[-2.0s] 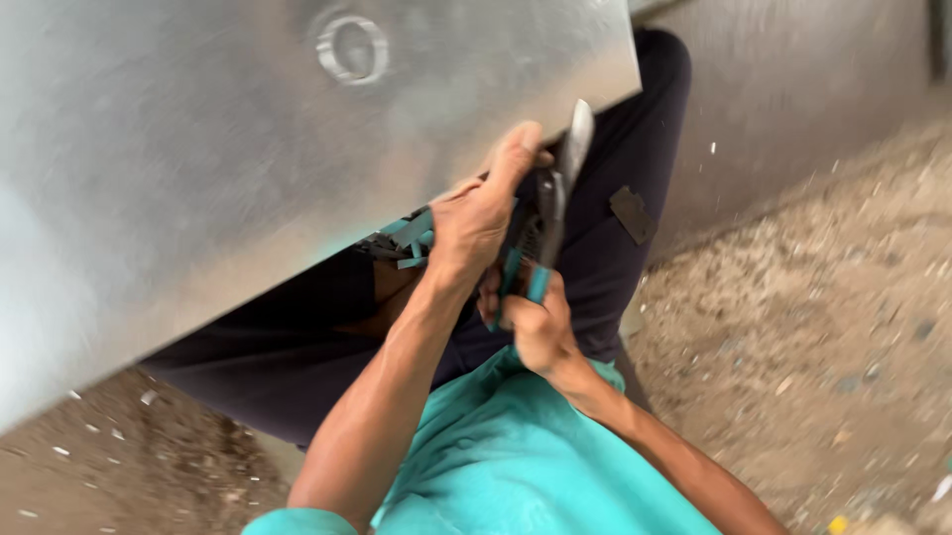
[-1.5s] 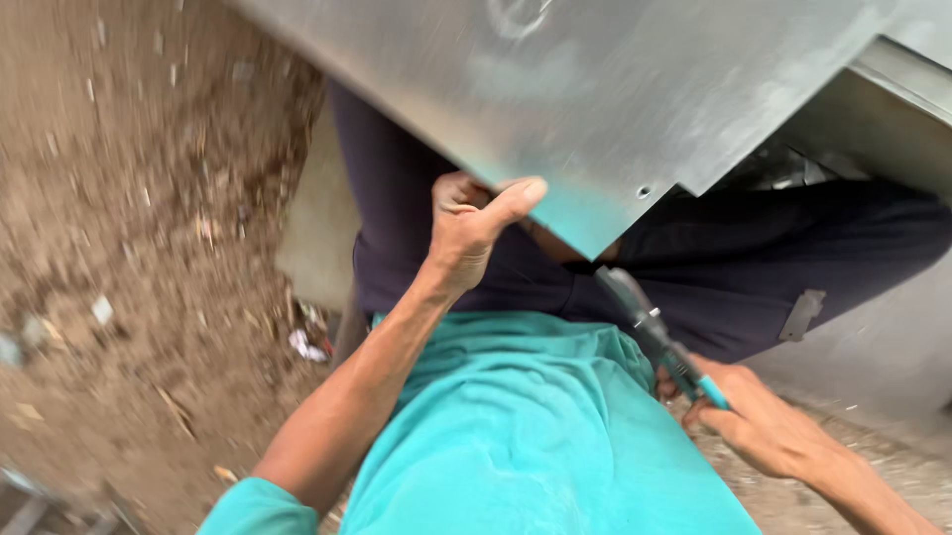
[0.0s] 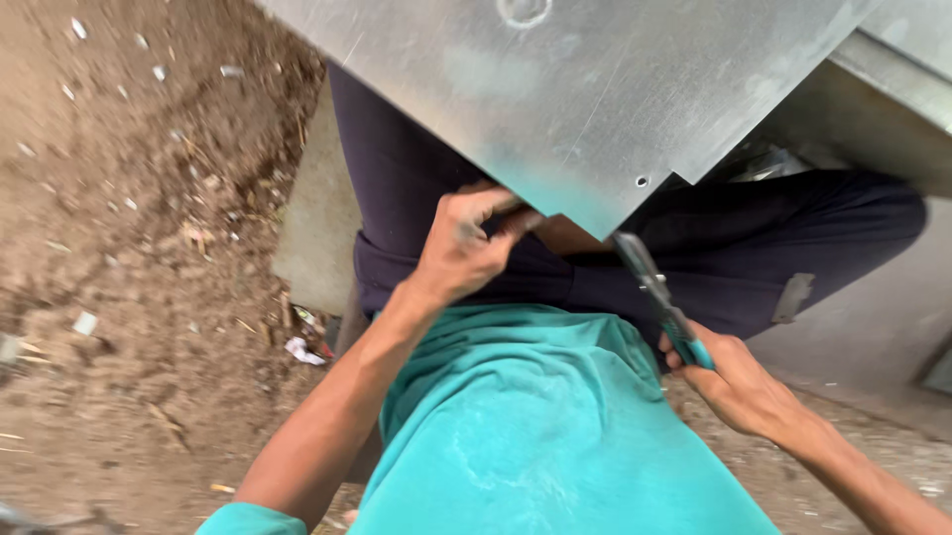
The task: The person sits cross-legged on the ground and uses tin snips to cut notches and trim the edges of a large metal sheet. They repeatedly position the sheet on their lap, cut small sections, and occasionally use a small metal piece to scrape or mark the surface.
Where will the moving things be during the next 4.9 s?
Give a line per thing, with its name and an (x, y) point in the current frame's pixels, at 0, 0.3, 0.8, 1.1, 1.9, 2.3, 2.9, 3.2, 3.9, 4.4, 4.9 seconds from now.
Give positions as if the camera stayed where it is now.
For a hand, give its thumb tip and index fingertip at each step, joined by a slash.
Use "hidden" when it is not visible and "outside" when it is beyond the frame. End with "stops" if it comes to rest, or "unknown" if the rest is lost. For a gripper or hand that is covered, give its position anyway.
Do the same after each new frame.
notched metal sheet: (580, 74) (543, 56) (628, 70) (606, 60) (588, 90) (570, 81) (568, 81) (565, 70) (475, 56) (424, 76) (418, 91)
teal-handled tin snips: (659, 294) (764, 299) (770, 295) (779, 288) (733, 260) (766, 256) (796, 276) (725, 320) (740, 324) (621, 231) (673, 170)
left hand: (542, 239)/(542, 210) (646, 195)/(644, 188) (767, 216)/(760, 212) (701, 193)/(704, 181) (667, 172)/(666, 169) (715, 178)/(707, 165) (769, 187)/(761, 180) (797, 185)/(766, 162) (116, 108)/(163, 109) (519, 143)/(530, 131) (533, 137)/(546, 131)
right hand: (692, 369)/(672, 346) (701, 392)/(681, 352) (684, 359)/(668, 336) (679, 349)/(666, 341) (721, 346)/(705, 327) (700, 356)/(685, 319) (715, 337)/(729, 328) (678, 381)/(672, 371) (671, 366)/(666, 353) (662, 323)/(625, 285) (741, 242)/(725, 239)

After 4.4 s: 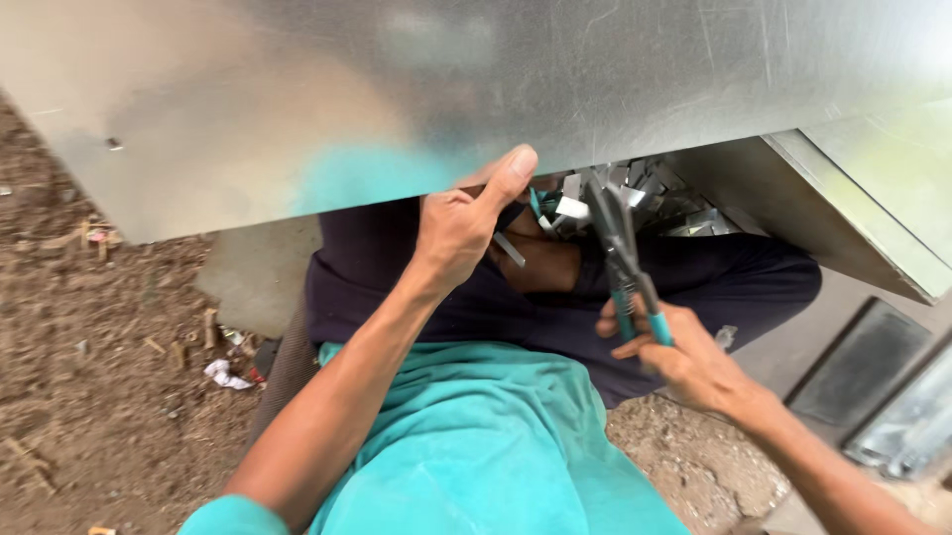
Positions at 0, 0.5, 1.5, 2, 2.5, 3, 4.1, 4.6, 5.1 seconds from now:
notched metal sheet: (431, 82) (423, 96) (463, 66) (535, 31) (530, 42) (688, 87) (669, 70) (670, 59) (686, 33)
teal-handled tin snips: (623, 260) (672, 209) (691, 245) (645, 381) (658, 387) stops
small dark metal marking piece: (724, 339) (724, 339) (724, 339) (724, 339) (769, 342) (777, 250) (804, 216) (786, 216) hidden
left hand: (527, 163)/(534, 150) (543, 159)/(548, 151) (653, 181)/(659, 173) (607, 277)/(593, 222) (444, 261)/(447, 271) (698, 273)/(670, 309) (693, 255)/(669, 288) (692, 253)/(665, 285) (698, 257)/(674, 282)
right hand: (644, 346)/(607, 306) (718, 273)/(702, 267) (676, 313)/(685, 308) (665, 433)/(674, 417) (799, 346)/(804, 334) (830, 294)/(824, 285) (885, 243)/(883, 234) (876, 247)/(870, 236) (751, 327)/(741, 311)

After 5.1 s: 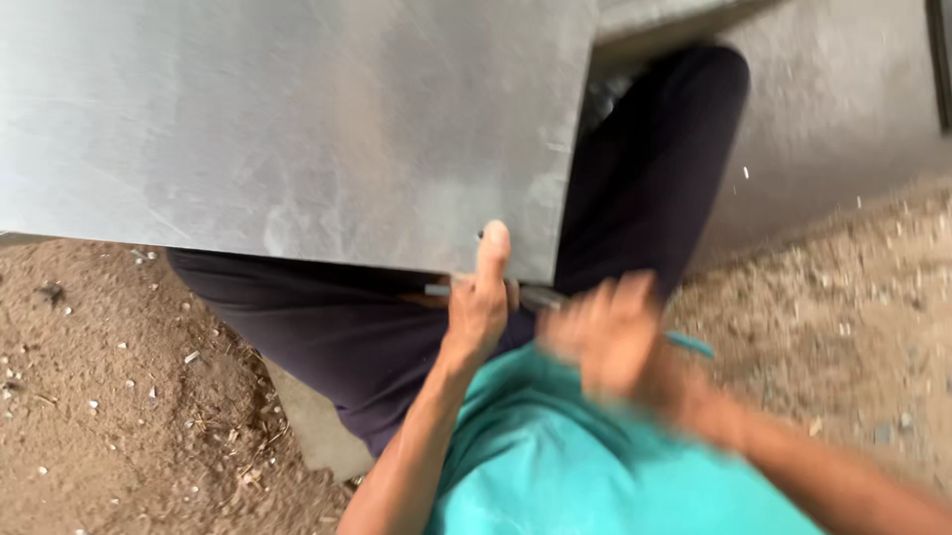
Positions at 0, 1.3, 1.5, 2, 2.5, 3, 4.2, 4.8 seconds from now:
notched metal sheet: (305, 126) (465, 115) (461, 118) (395, 135) (209, 151) (182, 188) (167, 175) (189, 165)
teal-handled tin snips: (558, 302) (659, 280) (651, 279) (653, 344) (413, 280) (339, 291) (302, 268) (411, 222)
left hand: (496, 227)/(510, 253) (634, 198)/(641, 199) (625, 201)/(633, 197) (521, 216)/(513, 196) (254, 294)/(266, 290) (234, 296)/(246, 289) (237, 303)/(250, 306) (256, 285)/(222, 251)
right hand: (600, 239)/(588, 228) (664, 368)/(639, 338) (658, 358)/(639, 346) (668, 404)/(649, 398) (486, 330)/(461, 318) (406, 346)/(391, 311) (375, 300)/(372, 295) (494, 241)/(471, 228)

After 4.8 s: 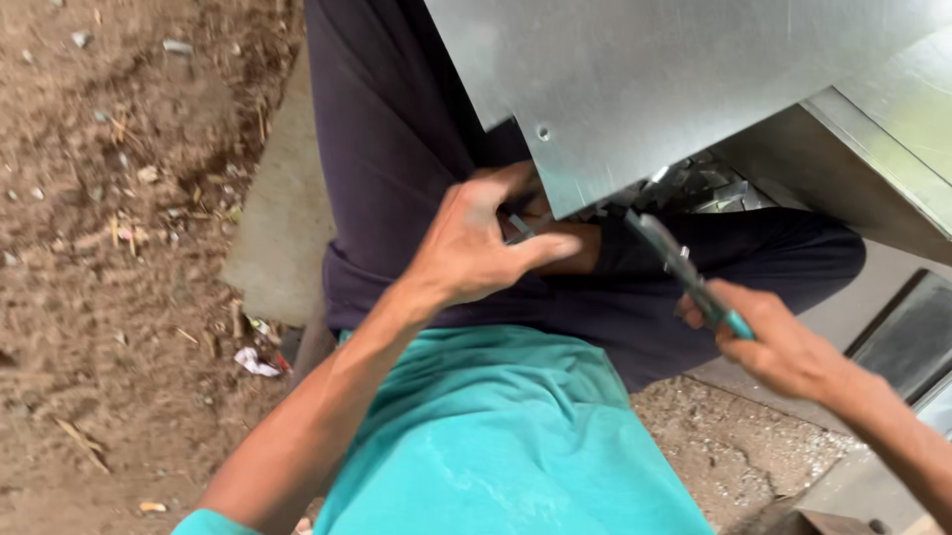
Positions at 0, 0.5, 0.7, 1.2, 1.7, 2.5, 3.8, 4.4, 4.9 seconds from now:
notched metal sheet: (654, 74) (655, 97) (642, 104) (817, 152) (905, 196) (687, 110) (589, 89) (620, 94) (611, 90)
teal-handled tin snips: (684, 275) (695, 202) (703, 205) (800, 370) (817, 360) (691, 318) (641, 219) (692, 213) (639, 245)
left hand: (555, 223)/(553, 159) (590, 190)/(594, 151) (565, 152)/(563, 170) (862, 298)/(846, 287) (902, 323)/(889, 315) (679, 220)/(656, 201) (622, 159)/(617, 142) (605, 155)/(608, 160) (609, 154)/(607, 163)
right hand: (724, 344)/(692, 307) (761, 251)/(731, 243) (771, 253)/(750, 249) (717, 436)/(696, 371) (730, 397)/(721, 376) (716, 388)/(686, 352) (623, 326)/(605, 292) (734, 288)/(710, 264) (640, 344)/(616, 306)

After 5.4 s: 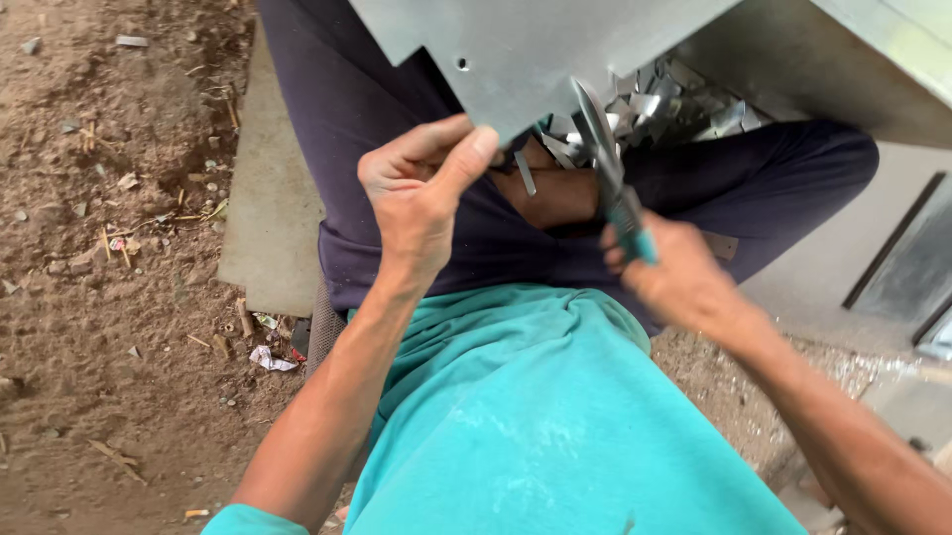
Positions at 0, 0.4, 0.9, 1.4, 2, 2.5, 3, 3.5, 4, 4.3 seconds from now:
notched metal sheet: (535, 45) (548, 55) outside outside hidden hidden hidden hidden hidden hidden
teal-handled tin snips: (611, 175) (558, 209) (610, 316) stops
large plain metal sheet: (904, 30) (904, 30) (904, 30) (904, 30) (904, 30) (904, 30) outside outside outside outside
left hand: (491, 138)/(492, 123) (486, 129)/(485, 130) (588, 183)/(575, 180) (496, 102)/(485, 138) unknown
right hand: (627, 274)/(607, 252) (582, 289)/(571, 280) (610, 339)/(636, 305) (784, 261)/(772, 248) outside outside outside (769, 285)/(769, 279) outside outside

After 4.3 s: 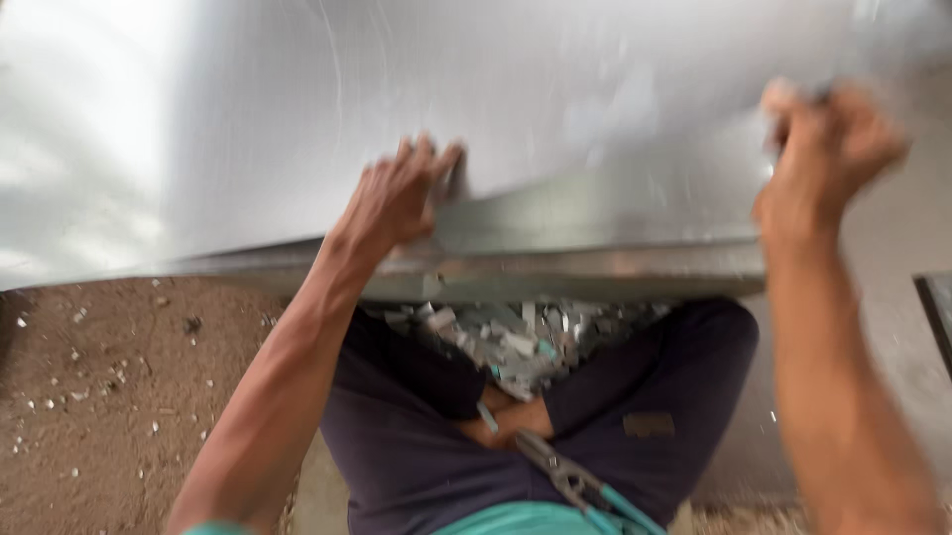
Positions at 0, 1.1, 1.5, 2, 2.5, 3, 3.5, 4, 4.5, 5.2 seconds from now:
small dark metal marking piece: (649, 425) (649, 425) (649, 425) (649, 425) (662, 423) (771, 397) (770, 362) (835, 388) (782, 379) (711, 368)
large plain metal sheet: (387, 104) (475, 75) (429, 32) (393, 86) (471, 238) (553, 206) (513, 238) (503, 239) (505, 244) (488, 251)
left hand: (413, 200)/(459, 155) (323, 176)/(391, 143) (341, 112)/(415, 76) (360, 165)/(408, 118) (557, 333)/(637, 263) (574, 331)/(666, 303) (598, 328)/(680, 308) (591, 335)/(679, 307) (597, 338)/(684, 307) (594, 346)/(681, 315)
right hand: (790, 107)/(806, 131) (770, 178)/(783, 180) (760, 39)/(784, 57) (740, 140)/(744, 155) (670, 433)/(667, 402) (772, 399)/(780, 381) (747, 359)/(759, 349) (820, 382)/(804, 363) (686, 373)/(698, 364) (698, 369)/(710, 356)

